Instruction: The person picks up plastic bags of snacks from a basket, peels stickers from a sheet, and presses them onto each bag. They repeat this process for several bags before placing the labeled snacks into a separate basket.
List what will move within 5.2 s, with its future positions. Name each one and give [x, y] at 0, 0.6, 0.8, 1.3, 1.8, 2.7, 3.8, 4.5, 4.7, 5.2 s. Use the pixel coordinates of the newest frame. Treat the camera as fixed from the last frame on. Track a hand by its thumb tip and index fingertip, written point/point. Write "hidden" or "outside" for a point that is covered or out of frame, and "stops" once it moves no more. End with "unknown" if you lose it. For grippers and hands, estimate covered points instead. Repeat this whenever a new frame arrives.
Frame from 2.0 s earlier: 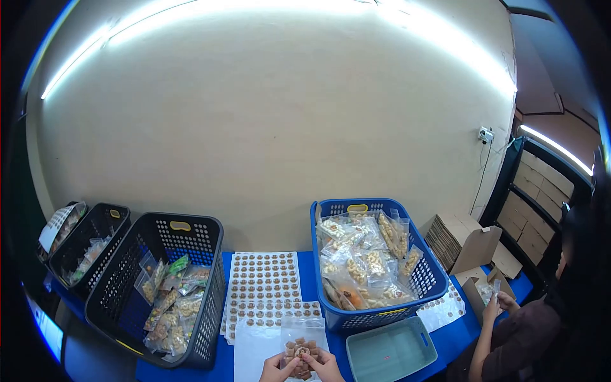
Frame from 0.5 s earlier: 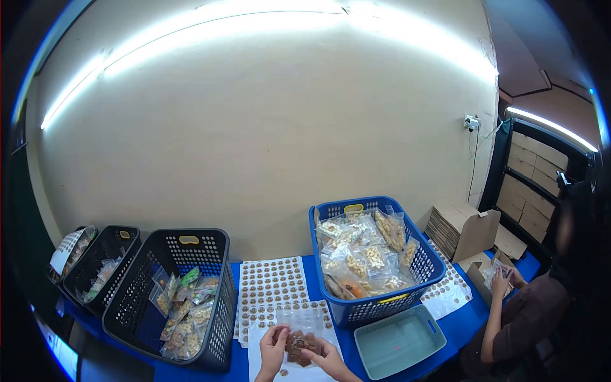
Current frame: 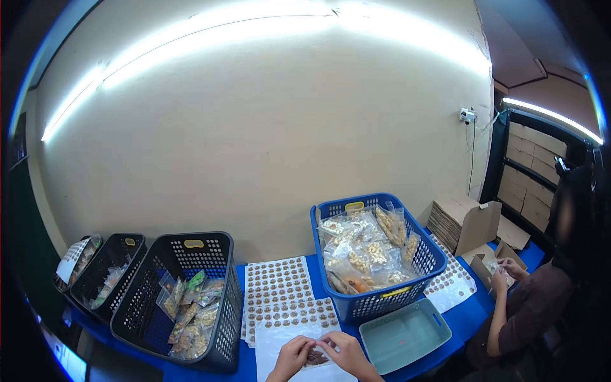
clear bag of brown snacks: [316, 354] [298, 345] [296, 349] [297, 381] outside [272, 378] [306, 342] [299, 351] [299, 356] [279, 358]
left hand: [314, 344]/[315, 344] [285, 336]/[283, 338] [278, 338]/[278, 339] [277, 369]/[279, 366] outside [258, 367]/[261, 369] [309, 359]/[297, 344] [293, 350]/[297, 351] [289, 354]/[291, 353] [273, 357]/[271, 353]
right hand: [320, 347]/[323, 340] [307, 360]/[315, 361] [300, 366]/[307, 365] outside outside [266, 380]/outside [302, 363]/[308, 345] [309, 358]/[308, 357] [302, 364]/[299, 360] [291, 373]/[289, 363]

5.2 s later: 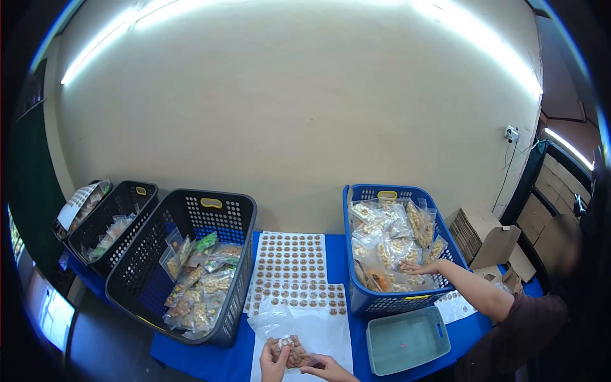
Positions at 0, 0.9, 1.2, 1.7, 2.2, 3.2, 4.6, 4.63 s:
clear bag of brown snacks: [284, 343] [398, 262] [395, 276] stops
clear bag of white snacks: hidden hidden [210, 306] [210, 306] [210, 306] [228, 313] [304, 345] [303, 343]
left hand: [286, 348]/[283, 343] [270, 351]/[274, 348] [244, 346]/[250, 346] [178, 300]/[182, 298] [195, 265]/[196, 261] [227, 310]/[221, 311] [293, 347]/[296, 346] [292, 346]/[295, 345]
right hand: [303, 370]/[301, 357] [391, 302]/[413, 285] [352, 330]/[368, 304] [329, 373]/[342, 347] [296, 364]/[307, 341] outside [302, 359]/[306, 346] [303, 358]/[307, 347]

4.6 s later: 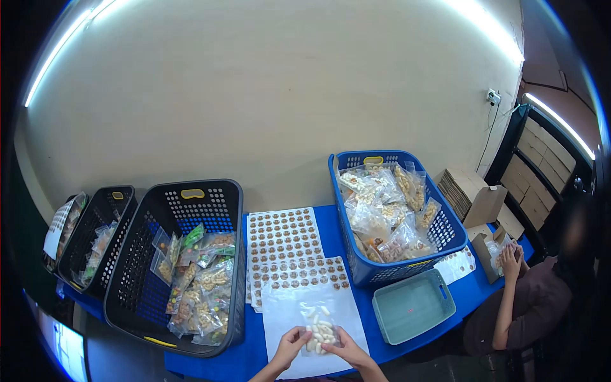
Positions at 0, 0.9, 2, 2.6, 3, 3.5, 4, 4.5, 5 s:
clear bag of white snacks: [318, 328] [279, 348] [308, 336] [310, 330] [307, 330] [303, 331] [320, 317] [329, 313] [341, 314]
round brown sticker: [345, 285] [345, 285] [349, 285] [349, 285] [348, 287] [343, 303] [410, 305] [415, 298] [414, 288]
left hand: [310, 334]/[312, 332] [284, 352]/[283, 347] [316, 339]/[312, 333] [318, 332]/[315, 328] [314, 333]/[312, 328] [309, 335]/[306, 330] [325, 327]/[314, 316] [333, 330]/[331, 323] [344, 331]/[338, 323]
right hand: [324, 345]/[323, 331] [330, 301]/[337, 288] [335, 298]/[337, 286] [337, 297]/[340, 285] [336, 297]/[337, 291] [333, 303]/[335, 300] [347, 330]/[343, 313] [344, 333]/[354, 307] [349, 322]/[360, 299]

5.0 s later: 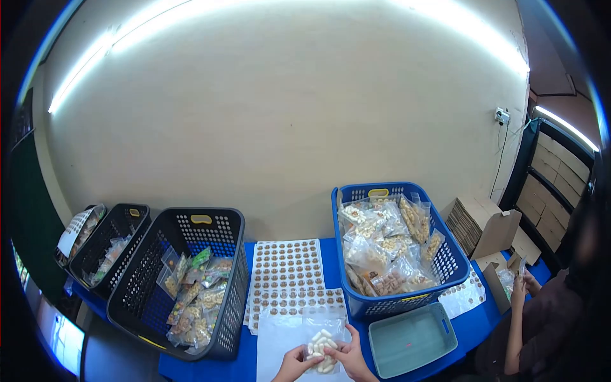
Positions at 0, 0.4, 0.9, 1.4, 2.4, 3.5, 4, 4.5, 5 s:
clear bag of white snacks: [323, 343] [329, 333] [328, 334] [329, 341] [312, 334] [315, 326] [314, 329] [314, 336] [324, 339]
round brown sticker: [346, 324] [355, 314] [352, 318] [355, 319] [341, 319] [319, 329] [317, 329] [317, 337] [324, 341]
left hand: [321, 359]/[318, 350] [325, 350]/[324, 338] [325, 353]/[323, 343] [328, 353]/[333, 346] [314, 346]/[313, 339] [308, 329]/[313, 319] [315, 337]/[314, 323] [316, 344]/[315, 331] [324, 351]/[322, 336]
right hand: [326, 350]/[344, 330] [327, 345]/[351, 317] [333, 351]/[350, 322] [335, 350]/[357, 324] [324, 347]/[328, 333] [328, 329]/[336, 312] [325, 331]/[335, 315] [324, 339]/[346, 315] [327, 335]/[329, 332]

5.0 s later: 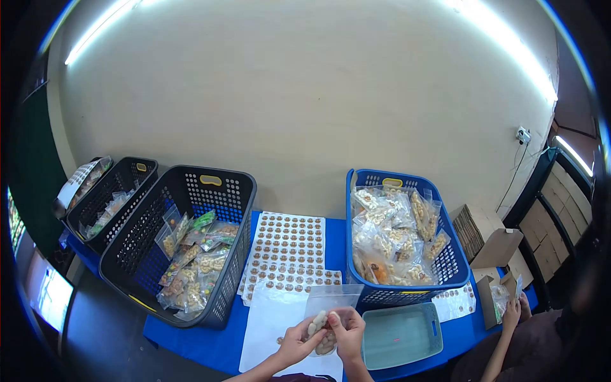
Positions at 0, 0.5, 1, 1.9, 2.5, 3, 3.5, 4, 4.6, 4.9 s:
clear bag of white snacks: [327, 321] [324, 327] [319, 319] [320, 319] [322, 329] [331, 344] [326, 360] [312, 377] outside [321, 376]
round brown sticker: [326, 323] [325, 325] [321, 318] [322, 318] [321, 328] [331, 346] [326, 362] [315, 378] outside [321, 377]
left hand: [324, 333]/[324, 317] [322, 326]/[320, 322] [321, 322]/[320, 316] [320, 317]/[320, 313] [319, 321]/[317, 321] [330, 346]/[329, 339] [321, 367]/[322, 362] [308, 380]/[309, 378] outside [319, 373]/[316, 370]
right hand: [330, 316]/[332, 314] [328, 325]/[327, 322] [326, 318]/[327, 313] [328, 316]/[325, 314] [326, 334]/[325, 331] [337, 353]/[334, 346] [328, 368]/[327, 360] outside/[318, 380] outside [328, 376]/[327, 369]

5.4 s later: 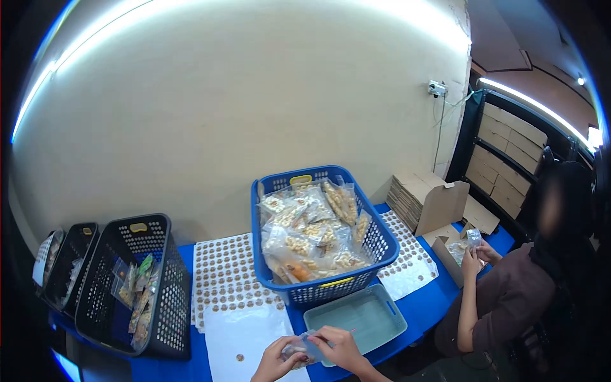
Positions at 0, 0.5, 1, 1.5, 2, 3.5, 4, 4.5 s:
clear bag of white snacks: [301, 350] [276, 342] [276, 327] [307, 352] [267, 346] [306, 321] [340, 255] [340, 255]
left hand: [304, 350]/[300, 344] [266, 323]/[268, 327] [274, 305]/[277, 315] [308, 332]/[312, 331] [258, 325]/[258, 330] [322, 331]/[313, 316] [195, 339]/[193, 331] [81, 300]/[84, 298]
right hand: [313, 340]/[317, 339] [298, 339]/[303, 337] [329, 343]/[329, 337] [326, 345]/[331, 343] [276, 347]/[285, 344] [336, 333]/[335, 327] [352, 269]/[366, 253] [260, 323]/[261, 330]

